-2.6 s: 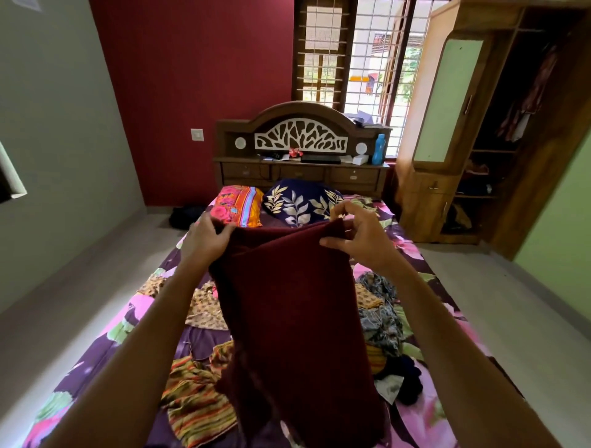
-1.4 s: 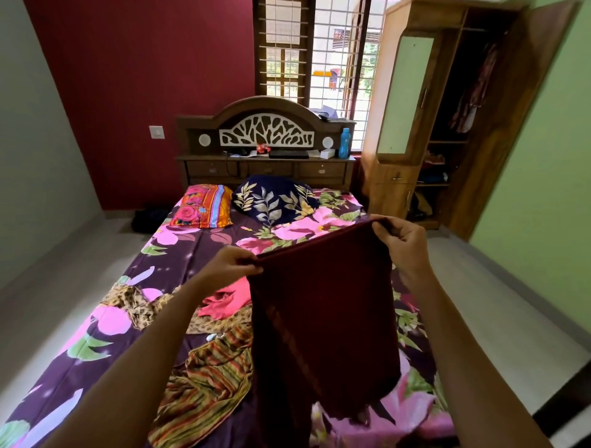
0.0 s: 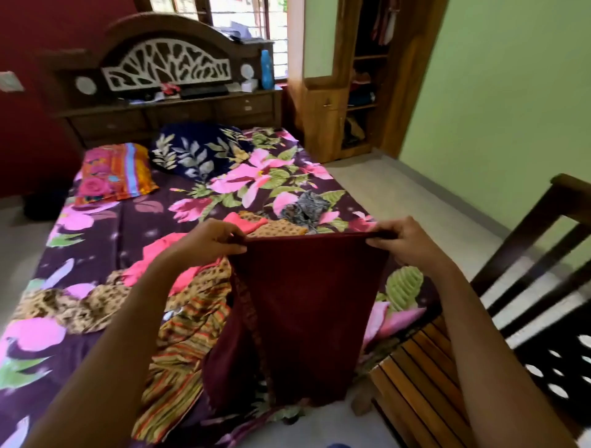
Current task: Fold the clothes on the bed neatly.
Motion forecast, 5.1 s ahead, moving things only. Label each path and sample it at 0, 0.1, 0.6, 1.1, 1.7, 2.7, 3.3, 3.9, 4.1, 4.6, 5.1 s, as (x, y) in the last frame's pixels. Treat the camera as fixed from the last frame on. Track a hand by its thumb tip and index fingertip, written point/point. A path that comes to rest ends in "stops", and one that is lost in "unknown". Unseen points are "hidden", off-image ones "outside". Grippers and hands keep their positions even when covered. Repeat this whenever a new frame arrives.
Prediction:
maroon top with gold trim: (305, 316) (326, 310) (407, 229) (433, 171) (391, 271) (389, 284) (389, 280) (393, 292) (394, 286) (395, 282) (392, 297)
left hand: (243, 250)/(246, 244) (276, 249)/(278, 244) (371, 161)/(372, 158) (391, 176)/(394, 170) (353, 312)/(353, 311) (353, 265)/(345, 264) (356, 250)/(358, 250) (391, 287)/(395, 286) (383, 268)/(383, 269) (416, 267)/(417, 264) (383, 285)/(386, 274)
right hand: (370, 243)/(367, 238) (396, 244)/(395, 241) (464, 164)/(462, 164) (476, 194)/(474, 192) (424, 331)/(420, 332) (370, 268)/(373, 270) (369, 275)/(372, 274) (408, 288)/(407, 286) (398, 273)/(398, 271) (416, 280)/(418, 277) (396, 290)/(396, 279)

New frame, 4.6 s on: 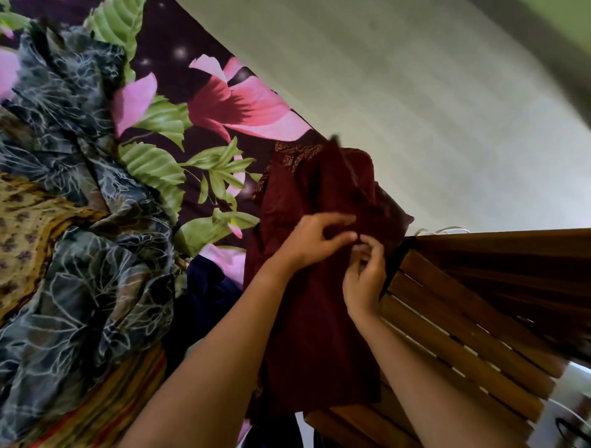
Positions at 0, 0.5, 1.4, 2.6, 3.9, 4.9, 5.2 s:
maroon top with gold trim: (316, 275) (316, 283) (304, 276) (306, 274) (306, 267) (305, 278) (302, 271)
left hand: (354, 231)/(353, 212) (296, 264)/(296, 233) (248, 229)/(243, 211) (285, 258)/(278, 208) (258, 324)/(258, 285) (229, 311)/(222, 314) (230, 265)/(206, 262)
right hand: (355, 249)/(359, 236) (321, 262)/(316, 230) (280, 262)/(278, 236) (340, 204)/(366, 210) (311, 311)/(306, 273) (303, 343)/(300, 318) (296, 316)/(293, 293)

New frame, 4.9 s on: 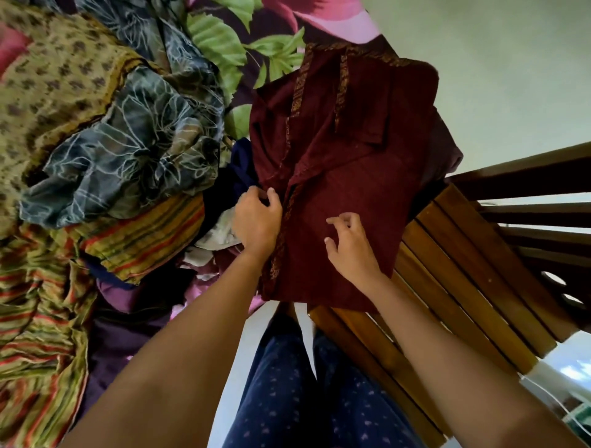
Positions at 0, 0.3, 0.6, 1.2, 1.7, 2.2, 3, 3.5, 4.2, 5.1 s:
maroon top with gold trim: (344, 176) (342, 176) (344, 176) (351, 180) (347, 177) (348, 172) (360, 146) (353, 150) (362, 188) (373, 153)
left hand: (267, 186)/(259, 192) (274, 150)/(251, 145) (295, 123)/(285, 128) (335, 222)/(338, 189) (300, 320)/(315, 272) (292, 288)/(311, 261) (325, 143)/(331, 131) (307, 224)/(322, 169) (310, 203)/(314, 195) (331, 168)/(324, 147)
right hand: (326, 237)/(328, 217) (326, 211)/(327, 192) (337, 215)/(339, 196) (352, 233)/(354, 212) (343, 302)/(347, 278) (334, 324)/(340, 276) (408, 184)/(408, 143) (380, 223)/(369, 182) (424, 225)/(393, 213) (368, 182)/(376, 156)

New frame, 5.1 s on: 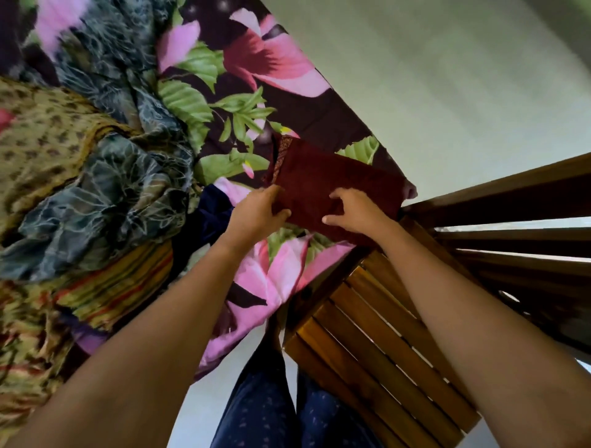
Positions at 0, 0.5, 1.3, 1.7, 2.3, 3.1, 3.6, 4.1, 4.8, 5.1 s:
maroon top with gold trim: (334, 189) (350, 177) (350, 177) (350, 177) hidden hidden hidden hidden hidden hidden
mustard yellow top with dark motifs: (46, 143) (46, 143) (46, 143) outside outside hidden hidden outside outside outside
left hand: (287, 210)/(281, 191) (106, 289)/(107, 270) outside outside outside unknown
right hand: (323, 220)/(331, 195) (140, 272)/(147, 233) outside outside outside unknown

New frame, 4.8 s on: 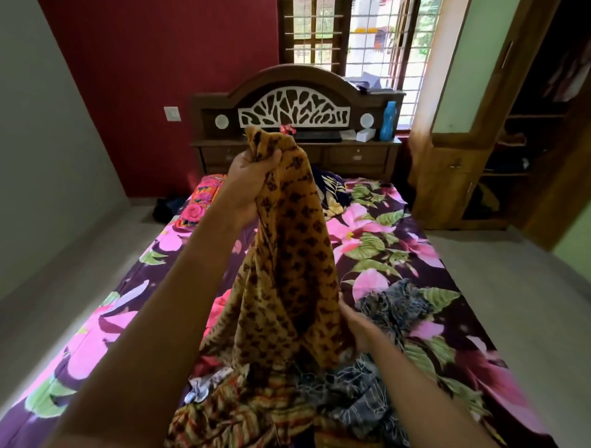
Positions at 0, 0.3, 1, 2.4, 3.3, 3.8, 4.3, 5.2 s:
mustard yellow top with dark motifs: (282, 263) (273, 251) (263, 245) (295, 285) (263, 271) (252, 241) (291, 280) outside
left hand: (280, 155)/(287, 151) (252, 133)/(261, 127) (180, 139)/(202, 144) (189, 170)/(182, 174) (210, 129)/(225, 126) (121, 89)/(144, 105) (207, 175)/(176, 159) (30, 343)/(27, 355)
right hand: (337, 292)/(319, 317) (326, 291)/(322, 288) (340, 220)/(329, 225) (376, 174)/(383, 175) (287, 234)/(285, 224) (317, 163)/(317, 114) (365, 126)/(367, 120) (273, 324)/(279, 316)

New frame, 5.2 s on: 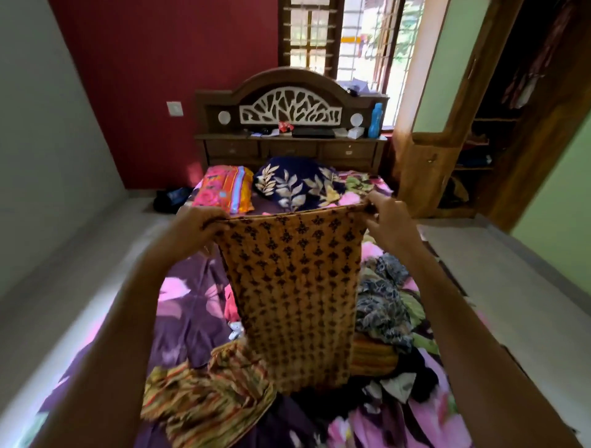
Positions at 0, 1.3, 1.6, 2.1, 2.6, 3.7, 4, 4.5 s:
mustard yellow top with dark motifs: (295, 296) (115, 260) (130, 329) (144, 363) (109, 217) (150, 335) (160, 370) (162, 347)
left hand: (222, 224)/(231, 225) (52, 259)/(61, 257) (72, 389)/(77, 387) (86, 443)/(93, 443) (51, 184)/(60, 186) (108, 401)/(118, 388) outside (131, 348)/(129, 345)
right hand: (356, 213)/(358, 210) (159, 246)/(167, 244) (169, 364)/(175, 357) (176, 420)/(180, 412) (157, 174)/(156, 171) (191, 376)/(190, 372) (195, 438)/(196, 434) (198, 344)/(202, 339)

